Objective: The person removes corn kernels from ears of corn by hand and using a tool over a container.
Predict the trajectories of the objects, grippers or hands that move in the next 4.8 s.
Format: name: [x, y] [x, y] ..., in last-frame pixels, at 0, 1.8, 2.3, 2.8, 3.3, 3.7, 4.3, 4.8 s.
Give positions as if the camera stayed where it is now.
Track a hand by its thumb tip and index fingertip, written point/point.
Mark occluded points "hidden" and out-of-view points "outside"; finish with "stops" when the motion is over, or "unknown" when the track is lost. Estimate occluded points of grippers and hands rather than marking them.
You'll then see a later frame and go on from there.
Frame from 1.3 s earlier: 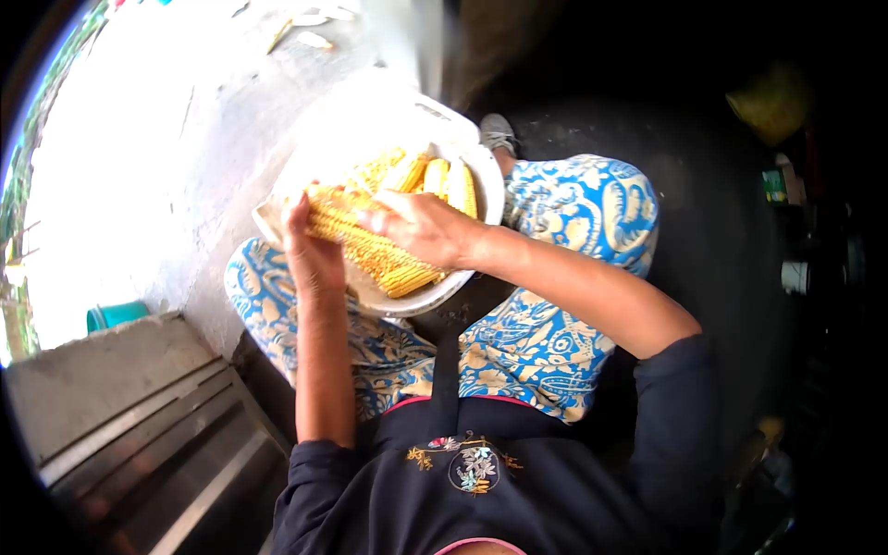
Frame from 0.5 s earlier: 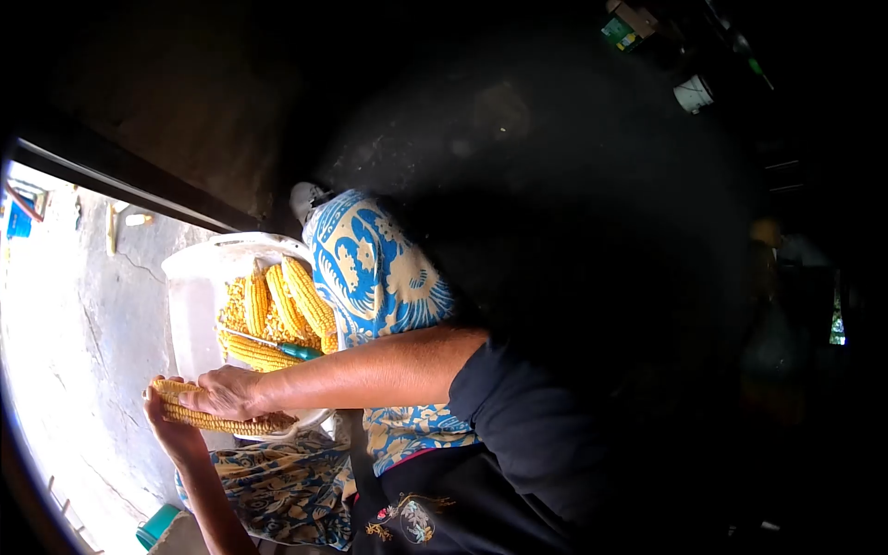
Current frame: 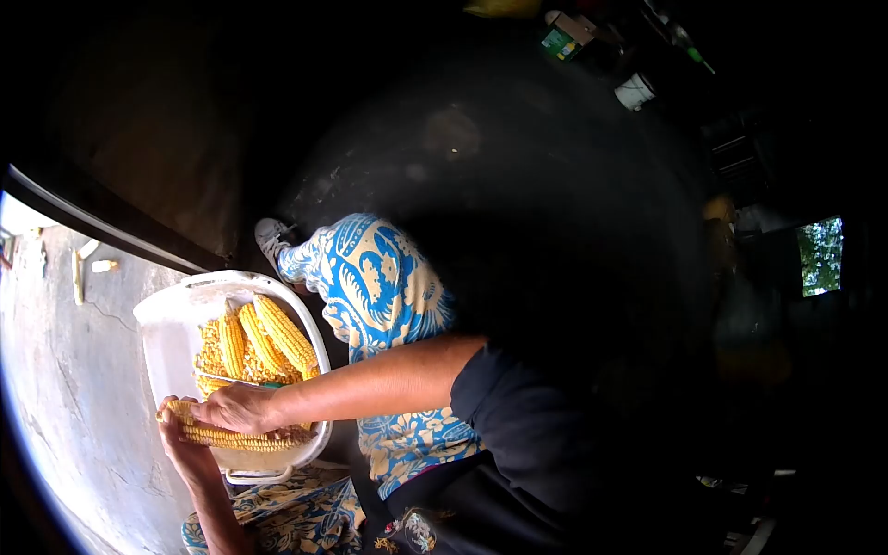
large partly shelled yellow ear of corn: [239, 429] [235, 425] [241, 443] [187, 457] [201, 458] [195, 458] [186, 467] [186, 463]
left hand: [163, 413]/[173, 397] [222, 409]/[205, 409] [218, 437]/[204, 436] [138, 465]/[140, 454] [149, 470]/[153, 452] [148, 467]/[148, 449] [137, 478]/[137, 457] [140, 465]/[146, 444]
right hand: [192, 414]/[223, 423] [401, 257]/[400, 260] [383, 269]/[380, 273] [256, 193]/[249, 201] [166, 438]/[198, 443] [164, 472]/[188, 460] [178, 465]/[172, 450] [147, 476]/[166, 462]

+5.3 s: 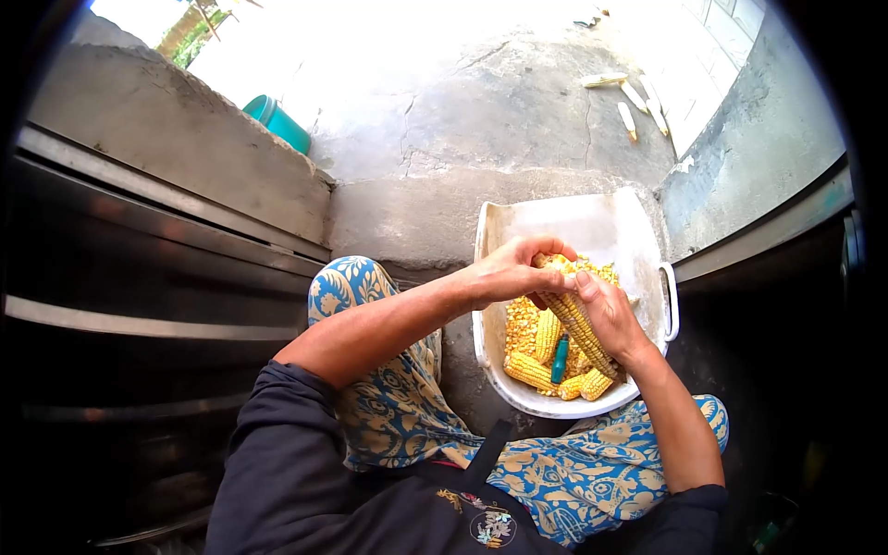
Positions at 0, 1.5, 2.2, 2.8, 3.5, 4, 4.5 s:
large partly shelled yellow ear of corn: [580, 319] [579, 331] [574, 340] [580, 334] [581, 339] [585, 339] [580, 324]
left hand: [572, 281]/[573, 261] [566, 302]/[577, 281] [573, 291]/[569, 284] [573, 266]/[576, 281] [572, 271]/[571, 293] [574, 268]/[570, 294] [559, 246]/[556, 272]
right hand: [580, 277]/[571, 288] [568, 322]/[574, 285] [579, 300]/[565, 309] [572, 299]/[555, 299] [569, 298]/[563, 282] [572, 297]/[558, 280] [585, 292]/[569, 285]

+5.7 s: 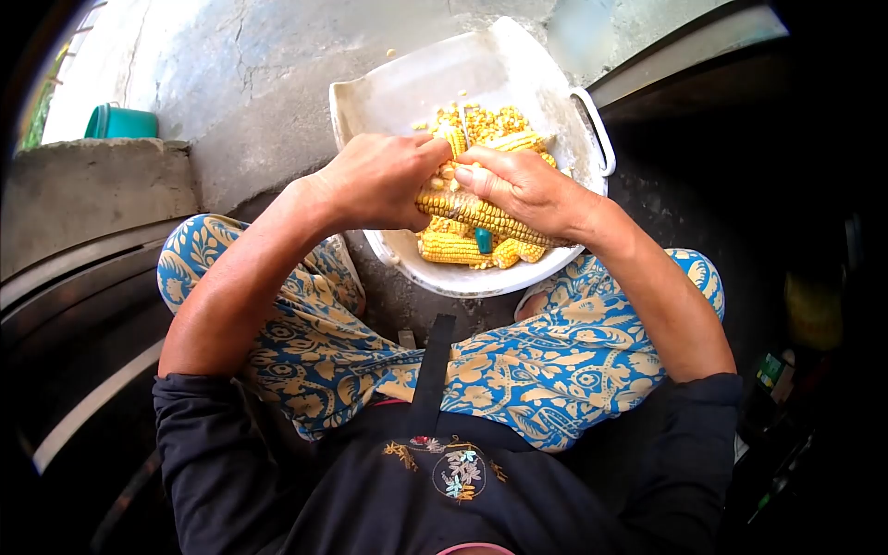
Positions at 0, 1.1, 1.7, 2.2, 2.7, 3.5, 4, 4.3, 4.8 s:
large partly shelled yellow ear of corn: [479, 210] [462, 189] [444, 170] [453, 172] [444, 165] [444, 165] [448, 151] [444, 142] [446, 142]
left hand: [416, 208]/[432, 168] [405, 199]/[425, 156] [376, 180]/[398, 136] [384, 181]/[406, 138] [363, 171]/[384, 129] [365, 185]/[383, 141] [365, 161]/[380, 117] [368, 150]/[377, 106] [371, 150]/[381, 108]
right hand: [461, 178]/[456, 173] [459, 200]/[493, 185] [468, 189]/[486, 166] [469, 184]/[498, 182] [488, 175]/[470, 158] [484, 187]/[495, 165] [511, 144]/[490, 160] [501, 160]/[484, 144] [503, 147]/[489, 145]

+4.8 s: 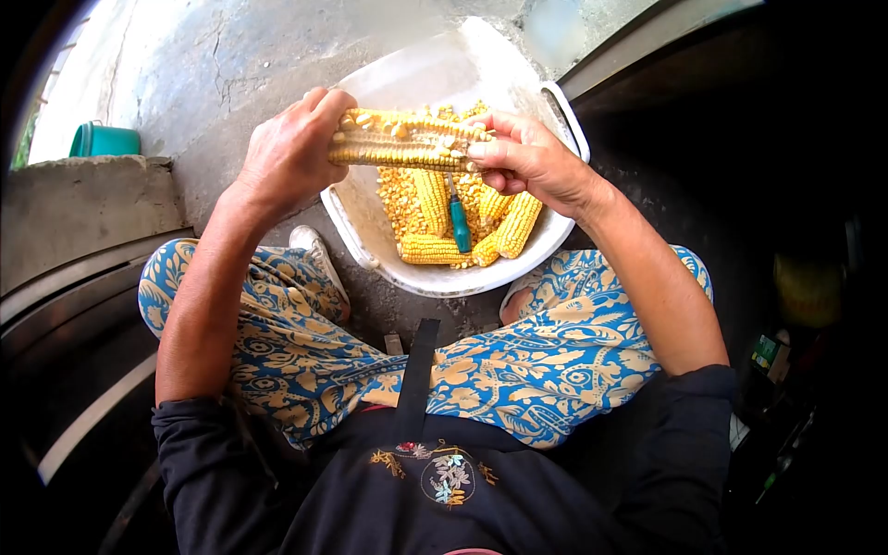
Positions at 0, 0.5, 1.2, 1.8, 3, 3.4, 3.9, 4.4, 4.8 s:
large partly shelled yellow ear of corn: [413, 142] [410, 139] [419, 151] [422, 145] [429, 182] [435, 188] [444, 200] stops
left hand: [339, 155]/[347, 112] [329, 174]/[337, 128] [345, 183]/[355, 139] [359, 197]/[365, 154] [376, 211]/[384, 167] [378, 217]/[384, 174] [390, 229]/[399, 181] [428, 180]/[423, 169] [412, 142]/[413, 148]
right hand: [471, 143]/[458, 142] [477, 142]/[460, 133] [470, 125]/[468, 147] [504, 107]/[472, 117] [435, 198]/[467, 176] [437, 184]/[464, 183] [430, 180]/[446, 182] [440, 160]/[445, 172] [444, 160]/[451, 176]

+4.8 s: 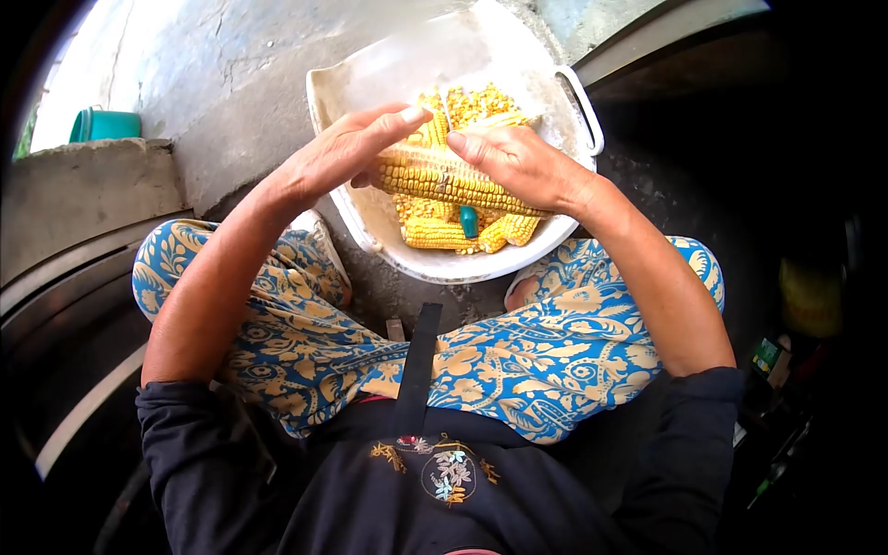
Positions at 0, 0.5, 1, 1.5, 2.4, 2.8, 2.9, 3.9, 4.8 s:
left hand: [419, 120]/[421, 127] [408, 114]/[417, 129] [380, 93]/[425, 108] [403, 99]/[416, 131] [421, 142]/[415, 111] [418, 172]/[416, 117] [423, 178]/[417, 123] [442, 195]/[432, 134] [447, 197]/[443, 132]
right hand: [454, 140]/[459, 158] [455, 131]/[458, 159] [465, 118]/[456, 152] [451, 130]/[451, 166] [440, 153]/[454, 162] [438, 147]/[455, 163] [455, 123]/[453, 150] [450, 129]/[439, 141] [434, 137]/[430, 140]

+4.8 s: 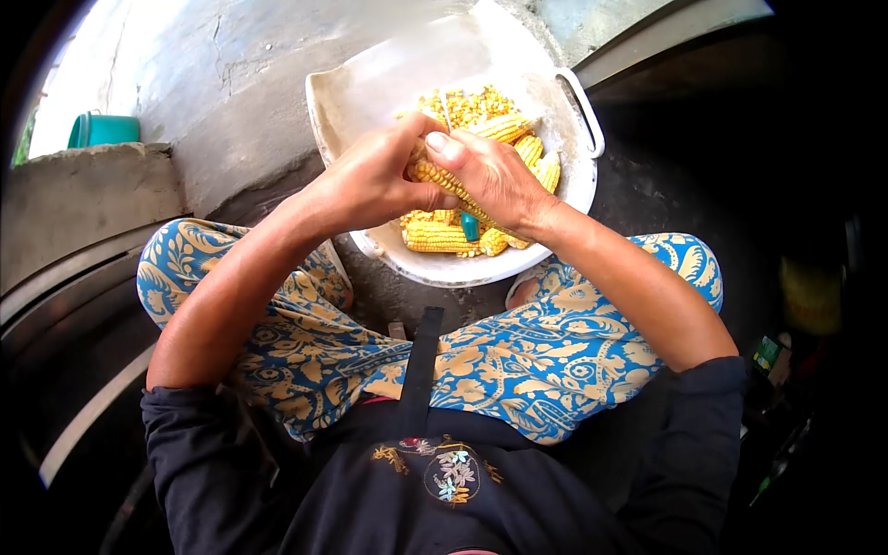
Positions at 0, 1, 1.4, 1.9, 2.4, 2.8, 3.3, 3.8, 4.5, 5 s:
large partly shelled yellow ear of corn: [466, 191] [478, 206] [473, 207] [476, 194] [492, 190] [499, 180] [496, 197] [487, 196] [416, 233] [408, 228]
left hand: [449, 202]/[444, 138] [463, 197]/[446, 154] [437, 189]/[426, 147] [255, 48]/[254, 51] [272, 51]/[263, 55] [274, 50]/[268, 57] [300, 34]/[294, 34] [396, 107]/[394, 90] [358, 268]/[360, 205] [352, 258]/[353, 193]
right hand: [436, 145]/[431, 146] [457, 133]/[445, 168] [437, 157]/[431, 170] [465, 149]/[452, 155] [493, 161]/[476, 194] [500, 157]/[480, 188] [505, 169]/[493, 193] [488, 166]/[483, 164] [452, 278]/[442, 202] [444, 252]/[443, 206]

